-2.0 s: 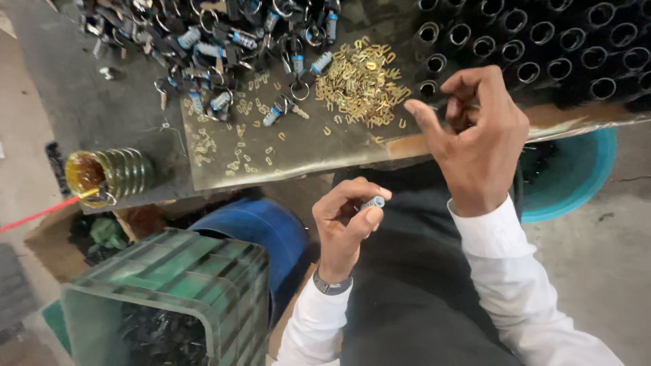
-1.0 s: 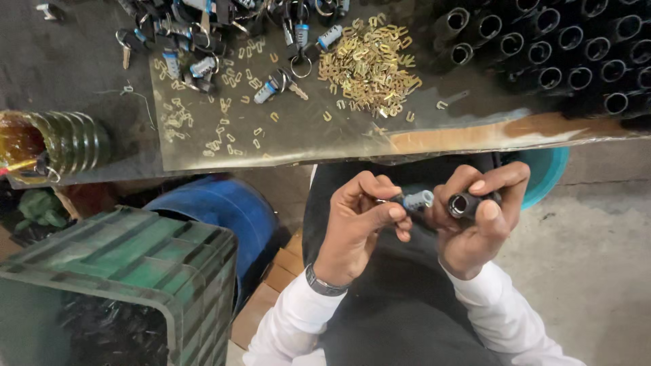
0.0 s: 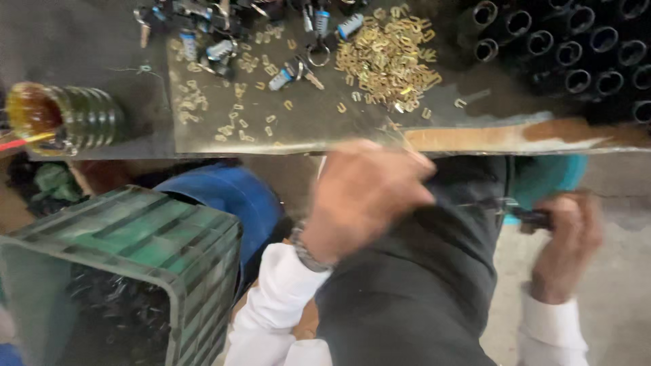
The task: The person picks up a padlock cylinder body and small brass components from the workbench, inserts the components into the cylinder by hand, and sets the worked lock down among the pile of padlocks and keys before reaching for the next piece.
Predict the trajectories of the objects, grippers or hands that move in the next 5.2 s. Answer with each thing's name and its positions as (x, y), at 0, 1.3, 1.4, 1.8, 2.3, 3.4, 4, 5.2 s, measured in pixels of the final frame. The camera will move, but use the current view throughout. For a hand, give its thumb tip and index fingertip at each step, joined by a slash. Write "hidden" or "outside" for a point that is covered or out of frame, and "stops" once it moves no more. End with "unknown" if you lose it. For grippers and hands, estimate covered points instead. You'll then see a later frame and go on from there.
lock cylinder with key: (283, 77) (444, 201) (442, 194) (435, 192) (436, 188) (439, 196) (410, 200) (429, 208)
black tubular lock housing: (576, 81) (576, 81) (576, 81) (576, 81) (576, 81) (576, 81) (576, 81) (494, 225)
small brass U-clip: hidden (403, 162) (395, 175) (447, 191) (445, 193) (456, 196) hidden hidden
left hand: (411, 192)/(409, 170) (402, 170)/(401, 158) (394, 175)/(392, 170) (431, 196)/(430, 176) (432, 195)/(433, 185) (449, 203)/(450, 197) (434, 208)/(431, 197) (419, 217)/(417, 199)
right hand: (558, 202)/(540, 208) (471, 207)/(447, 209) (468, 203)/(447, 199) (449, 209)/(441, 194) (451, 206)/(448, 191) (453, 208)/(471, 207) (502, 198)/(547, 180) (511, 243)/(515, 207)

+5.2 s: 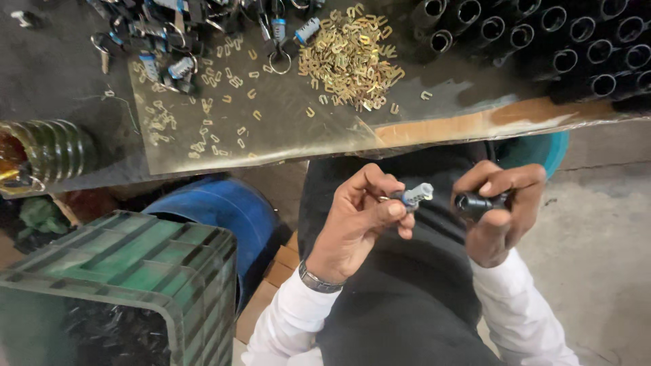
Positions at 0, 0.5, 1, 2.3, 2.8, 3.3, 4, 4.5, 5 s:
lock cylinder with key: (415, 195) (437, 204) (451, 220) hidden hidden hidden hidden hidden hidden
black tubular lock housing: (478, 204) (471, 207) (476, 220) hidden hidden hidden hidden hidden hidden
lock cylinder with key: (306, 30) (306, 30) hidden (300, 68) (406, 191) (404, 174) (416, 179) (417, 181) (421, 185)
small brass U-clip: hidden hidden hidden hidden hidden (334, 163) (384, 176) (404, 179) (418, 183)
left hand: (401, 204)/(398, 186) (416, 215)/(411, 205) (433, 223)/(447, 217) (314, 105)/(299, 97) (344, 153)/(325, 122) (332, 165)/(324, 162) (379, 180)/(377, 170) (392, 185)/(390, 177) (413, 188)/(410, 178)
right hand: (496, 221)/(499, 184) (490, 203)/(490, 193) (475, 197)/(472, 206) (437, 217)/(434, 202) (408, 200)/(391, 200) (415, 182)/(400, 173) (411, 193)/(432, 175) (413, 191)/(441, 184) (415, 187)/(444, 197)

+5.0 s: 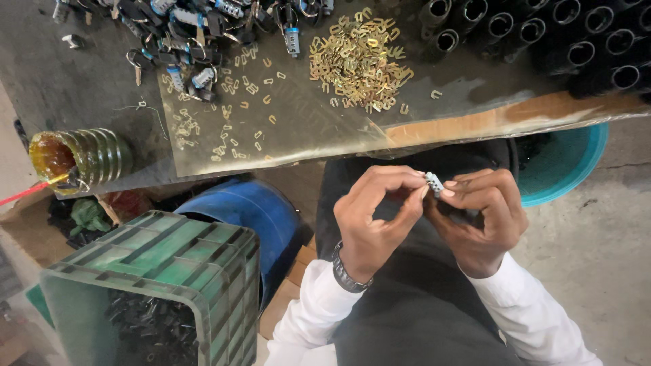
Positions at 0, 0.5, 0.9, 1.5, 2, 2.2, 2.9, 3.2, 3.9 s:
lock cylinder with key: (434, 184) (441, 190) (396, 196) (404, 184) (442, 205) (452, 213) (459, 218) (537, 187) hidden
black tubular lock housing: (620, 79) (620, 79) (620, 79) (602, 141) (502, 221) (488, 220) (486, 208) (563, 190) hidden
left hand: (421, 187)/(416, 177) (429, 193)/(428, 171) (398, 198)/(403, 191) (412, 192)/(420, 175) (420, 210)/(417, 197) (424, 220)/(418, 208) (453, 237)/(462, 224) (403, 177)/(384, 156) (276, 64)/(267, 72)
right hand: (425, 186)/(455, 196) (432, 192)/(460, 200) (580, 147)/(615, 133) (574, 150)/(619, 143) (536, 218)/(513, 200) (521, 206)/(508, 202) (475, 197)/(480, 211) (571, 173)/(565, 185) (427, 193)/(430, 182)

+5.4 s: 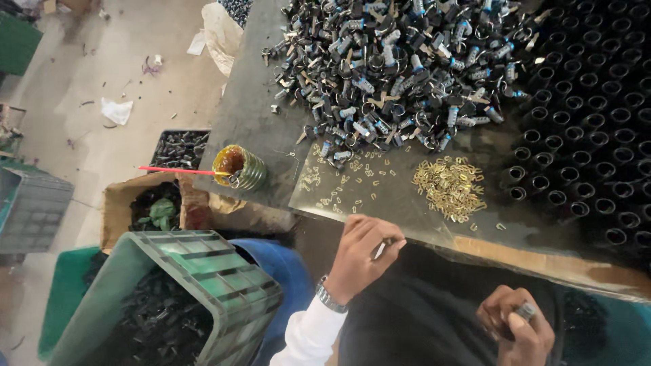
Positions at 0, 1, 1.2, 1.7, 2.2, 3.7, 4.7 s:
lock cylinder with key: (523, 312) (388, 354) (358, 332) (383, 303) (426, 308) (437, 297) (392, 293)
black tubular lock housing: (516, 193) (516, 193) (516, 193) (516, 193) (516, 193) (516, 193) (509, 245)
small brass U-clip: hidden hidden (310, 313) (358, 300) (415, 303) hidden hidden
left hand: (401, 242)/(397, 238) (311, 314)/(314, 309) (304, 313)/(304, 306) (350, 300)/(350, 293) (405, 305)/(406, 297) (430, 297)/(433, 287) (395, 299)/(404, 287)
right hand: (512, 311)/(504, 321) outside/(365, 350) (349, 348)/(344, 324) (374, 315)/(389, 307) (422, 311)/(440, 324) (427, 302)/(446, 306) (457, 248)/(484, 242)

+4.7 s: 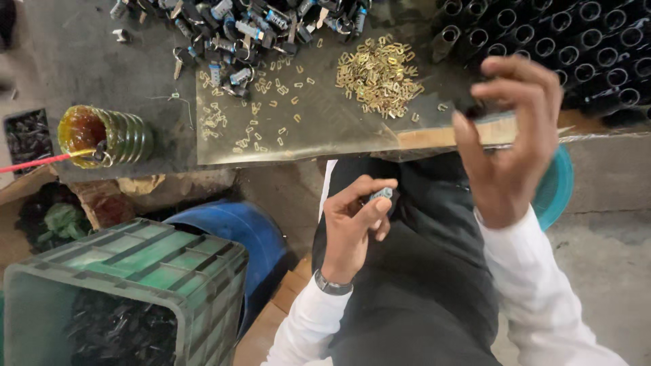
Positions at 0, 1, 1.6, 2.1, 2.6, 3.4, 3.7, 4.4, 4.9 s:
lock cylinder with key: (379, 196) (448, 210) hidden hidden hidden hidden hidden hidden hidden
black tubular lock housing: (472, 108) (486, 220) (509, 230) hidden hidden hidden hidden hidden hidden
lock cylinder with key: (241, 75) (241, 75) (241, 75) (251, 70) (250, 84) (430, 204) (429, 196) stops
left hand: (386, 201)/(391, 184) (427, 215)/(425, 209) (460, 226)/(472, 206) (265, 81)/(251, 57) (266, 92)/(252, 84) (394, 132)/(382, 104) (395, 139)/(370, 105) (371, 133)/(357, 137) (403, 134)/(394, 105)
right hand: (451, 115)/(480, 96) (499, 192)/(491, 202) (518, 194)/(510, 211) (545, 171)/(543, 172) (447, 196)/(446, 193) (446, 209)/(430, 211) (453, 199)/(434, 206) (452, 196)/(430, 200) (454, 199)/(427, 199)

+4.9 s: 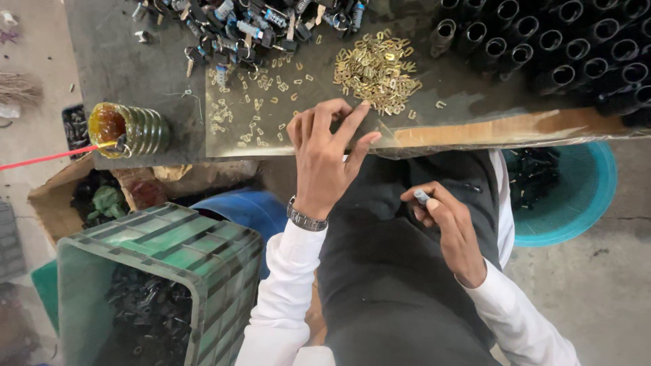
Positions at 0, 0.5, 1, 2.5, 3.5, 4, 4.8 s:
lock cylinder with key: (422, 197) (423, 186) (416, 192) (397, 187) (403, 187) (406, 187) (390, 200)
small brass U-clip: hidden hidden hidden (378, 183) (391, 180) (396, 180) hidden
left hand: (375, 135)/(365, 108) (368, 149)/(350, 124) (347, 154)/(337, 134) (372, 186)/(371, 176) (388, 187)/(381, 178) (393, 187)/(388, 180) (393, 204)/(394, 197)
right hand: (433, 200)/(409, 200) (429, 190)/(410, 186) (423, 196)/(403, 191) (405, 198)/(405, 192) (407, 201)/(409, 189) (410, 202)/(414, 191) (535, 115)/(569, 93)

